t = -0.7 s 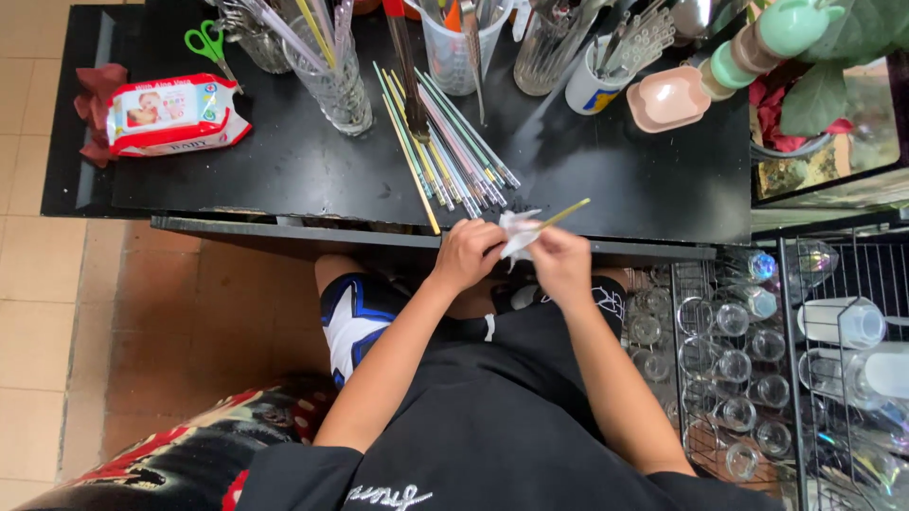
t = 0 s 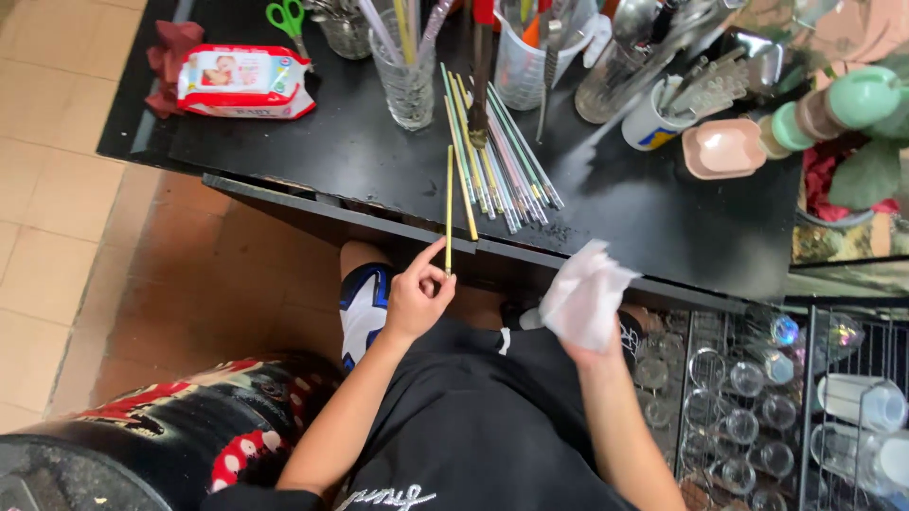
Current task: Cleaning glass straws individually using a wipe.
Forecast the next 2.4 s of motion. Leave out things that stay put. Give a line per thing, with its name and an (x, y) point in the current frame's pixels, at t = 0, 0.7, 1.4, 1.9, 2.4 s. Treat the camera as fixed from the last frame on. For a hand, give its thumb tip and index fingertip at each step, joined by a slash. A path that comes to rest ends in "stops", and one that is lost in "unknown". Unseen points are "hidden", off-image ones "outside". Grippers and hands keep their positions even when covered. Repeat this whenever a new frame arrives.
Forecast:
white wipe: (585, 295) (545, 325) (577, 310) (563, 311) (530, 314)
yellow glass straw: (449, 212) (438, 6) (438, 6) hidden hidden
pale purple glass straw: hidden hidden (636, 235) (546, 320) (573, 316)
left hand: (453, 278)/(444, 239) (485, 87)/(436, 21) (555, 326)/(570, 322) (502, 332)/(504, 328) (505, 326)/(502, 319)
right hand: (607, 269)/(593, 260) (557, 302)/(541, 299) (588, 307)/(565, 288) (564, 316)/(563, 301) (535, 321)/(531, 312)

